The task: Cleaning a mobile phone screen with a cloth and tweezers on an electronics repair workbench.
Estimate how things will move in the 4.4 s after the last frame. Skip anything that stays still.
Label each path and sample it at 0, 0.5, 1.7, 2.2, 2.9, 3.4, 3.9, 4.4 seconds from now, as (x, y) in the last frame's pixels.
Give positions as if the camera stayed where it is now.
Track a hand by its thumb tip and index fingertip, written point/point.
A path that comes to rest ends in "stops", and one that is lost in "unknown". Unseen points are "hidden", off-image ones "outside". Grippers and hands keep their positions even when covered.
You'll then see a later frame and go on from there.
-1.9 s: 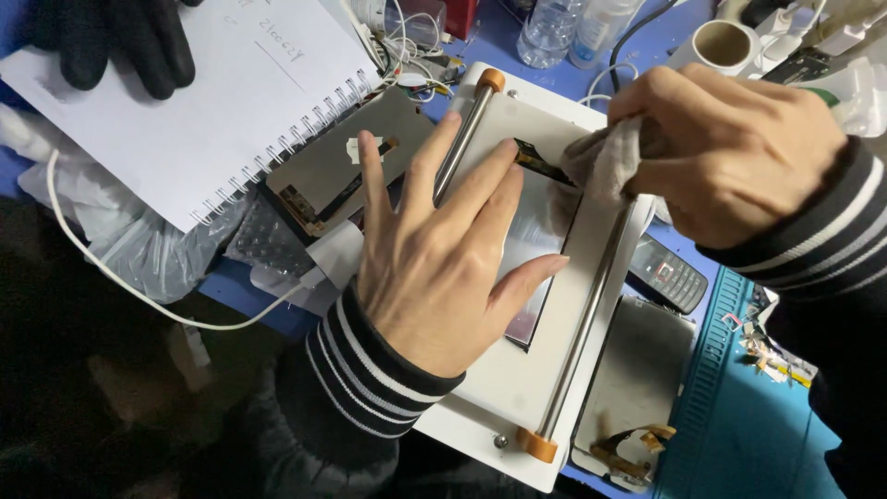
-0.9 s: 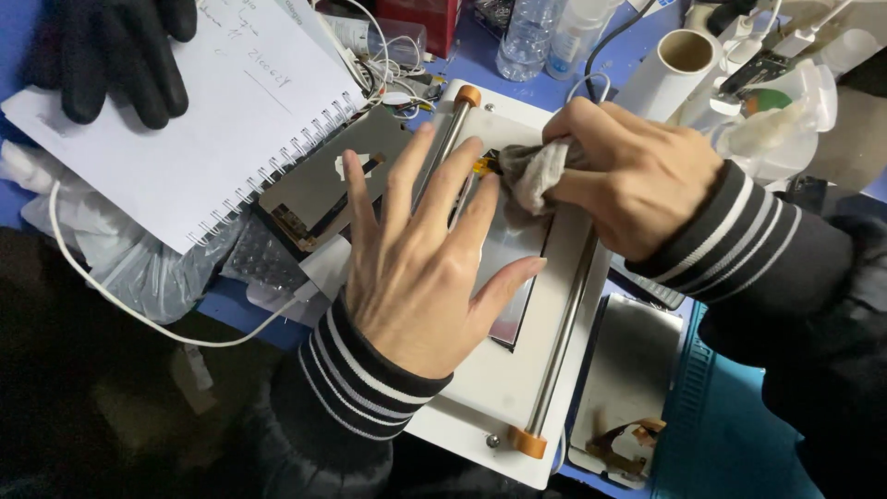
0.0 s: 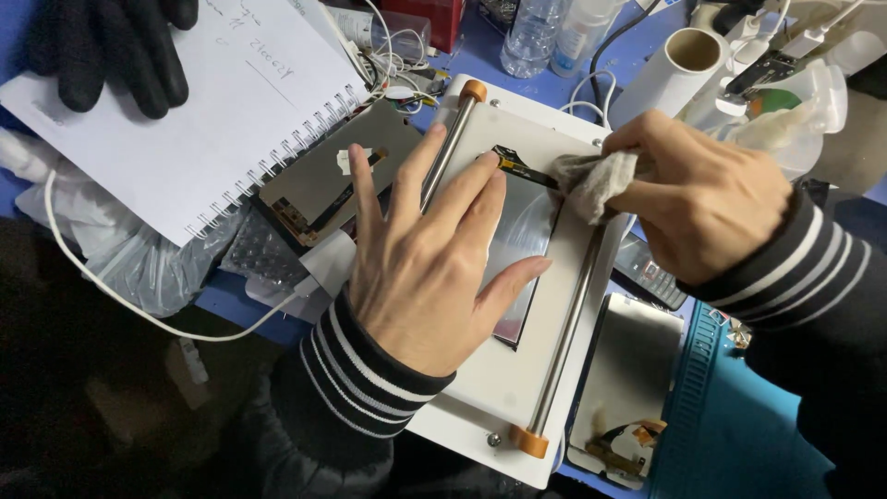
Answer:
crumpled off-white cloth: (596, 184) (610, 218) (630, 249) (616, 178) (622, 198) (544, 314) (516, 278) (478, 378)
left hand: (545, 259)/(496, 184) (545, 263)/(498, 183) (502, 237)/(509, 191) (502, 234)/(508, 190) (504, 236)/(505, 195) (504, 251)/(522, 193) (501, 262)/(516, 207) (502, 261)/(523, 209)
right hand: (645, 178)/(622, 199) (633, 211)/(607, 222) (620, 309)/(620, 286) (615, 187)/(626, 198) (605, 189)/(621, 199) (567, 295)/(574, 294) (578, 271)/(579, 290) (574, 388)/(582, 368)

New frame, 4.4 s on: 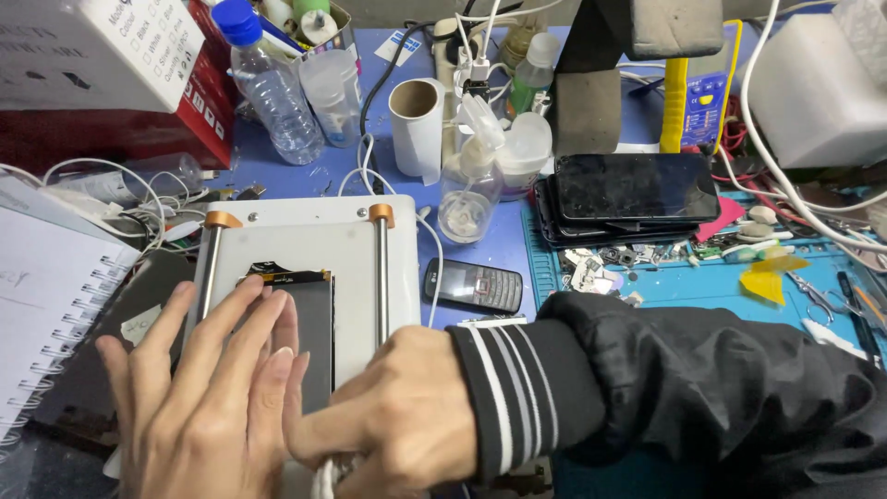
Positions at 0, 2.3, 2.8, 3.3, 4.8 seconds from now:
crumpled off-white cloth: (331, 478) (720, 444) (720, 444) (720, 444) hidden
black curved-tip tweezers: (859, 319) (859, 319) (869, 309) (882, 295) (315, 385)
left hand: (280, 367)/(277, 309) (294, 363)/(276, 307) (295, 365)/(270, 301) (289, 357)/(273, 310) (175, 363)/(163, 372)
right hand: (348, 476)/(338, 457) (866, 315)/outside unknown

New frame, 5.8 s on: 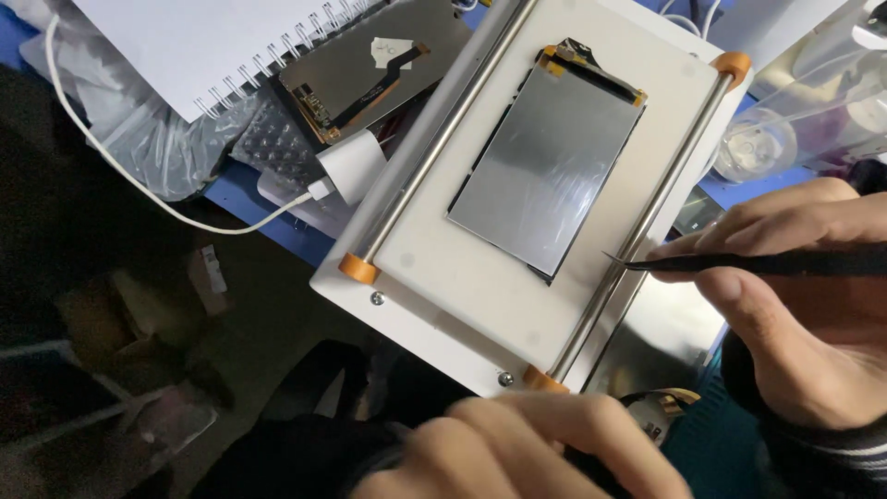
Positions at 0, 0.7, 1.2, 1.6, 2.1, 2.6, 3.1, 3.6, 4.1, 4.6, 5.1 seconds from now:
black curved-tip tweezers: (762, 263) (733, 282) (727, 245) (754, 242) (790, 177) (794, 170) (811, 140) (806, 139) (770, 278) (702, 375) (686, 371)
left hand: (506, 378)/(511, 435) (511, 273)/(555, 249) (531, 266)/(555, 247) (510, 290)/(555, 249) (515, 292)/(563, 252) (534, 271)/(560, 266) (545, 273)/(562, 270) (536, 277)/(561, 268) (430, 257)/(479, 233) (446, 264)/(477, 254) (448, 264)/(479, 252)
right hand: (707, 268)/(737, 256) (676, 289)/(726, 263) (669, 257)/(728, 228) (680, 251)/(733, 231) (701, 193)/(759, 174) (705, 189)/(760, 172) (718, 157)/(778, 143) (726, 139)/(792, 130) (740, 278)/(720, 253) (635, 356)/(605, 324) (611, 348)/(603, 341)

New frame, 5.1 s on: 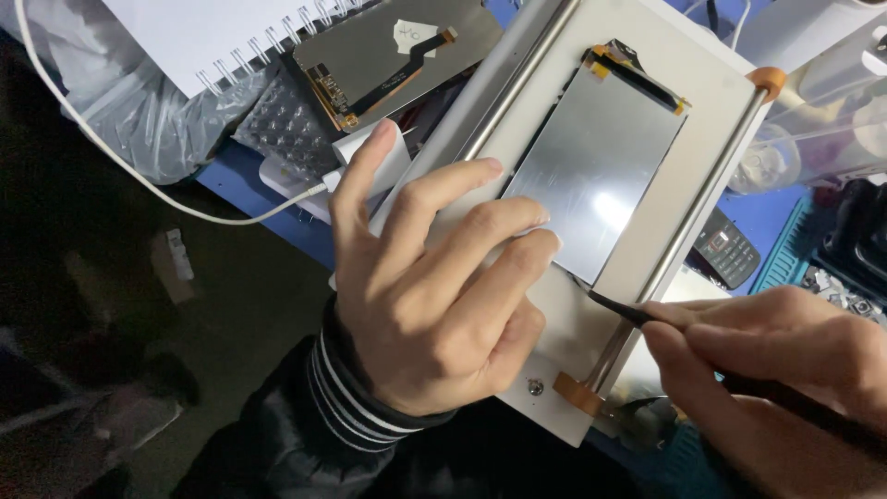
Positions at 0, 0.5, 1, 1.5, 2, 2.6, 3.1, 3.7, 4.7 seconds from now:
black curved-tip tweezers: (741, 380) (750, 391) (753, 389) (778, 403) outside outside outside outside outside
left hand: (501, 260)/(539, 249) (476, 257)/(534, 214) (471, 262)/(528, 220) (489, 273)/(540, 257) (489, 292)/(537, 275) (466, 293)/(519, 272) (649, 274)/(660, 85) (735, 299)/(707, 118) (728, 299)/(695, 150)
right hand: (660, 352)/(650, 344) (666, 360)/(655, 364) (673, 368)/(687, 364) (675, 374)/(717, 378) (784, 268)/outside outside outside outside (873, 9)/outside

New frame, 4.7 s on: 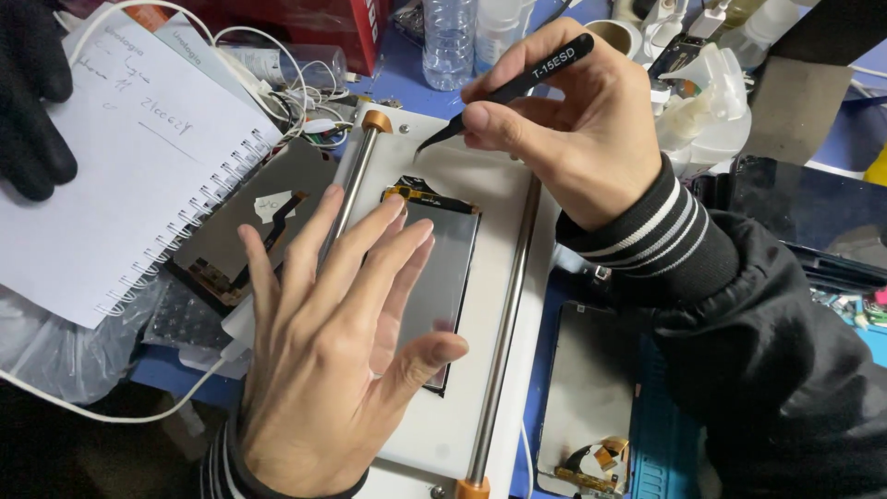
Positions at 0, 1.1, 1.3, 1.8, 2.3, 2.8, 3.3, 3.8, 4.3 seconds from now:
left hand: (463, 336)/(423, 236) (468, 337)/(403, 227) (457, 340)/(392, 226) (472, 358)/(397, 228) (467, 344)/(401, 234) stops
right hand: (474, 119)/(505, 79) (482, 109)/(507, 82) (491, 108)/(518, 82) (479, 108)/(503, 89) (474, 116)/(503, 95) (481, 110)/(507, 95) stops

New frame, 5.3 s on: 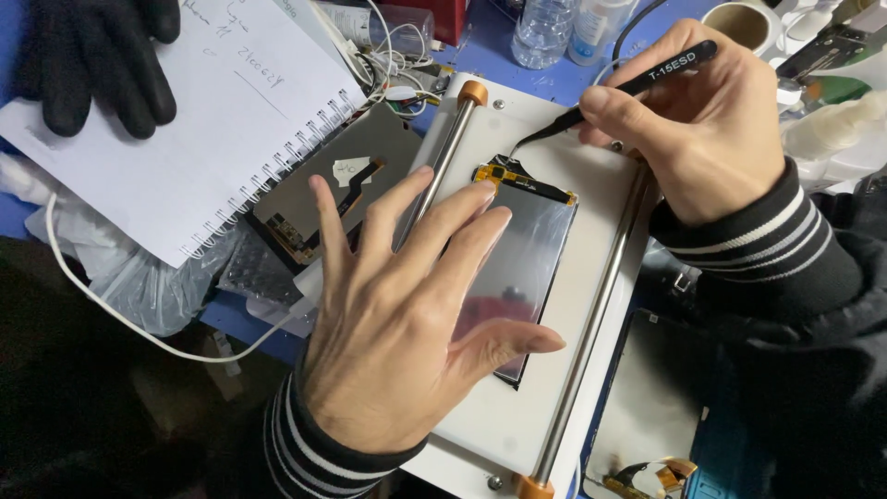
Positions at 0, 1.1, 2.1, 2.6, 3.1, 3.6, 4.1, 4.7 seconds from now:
black curved-tip tweezers: (614, 96) (611, 98) (604, 100) (602, 104) (603, 105) (630, 104) stops
right hand: (593, 102)/(626, 91) (590, 101)/(622, 90) (586, 107)/(617, 93) (582, 112)/(611, 98) (584, 110)/(612, 96) (607, 106)/(639, 92) stops

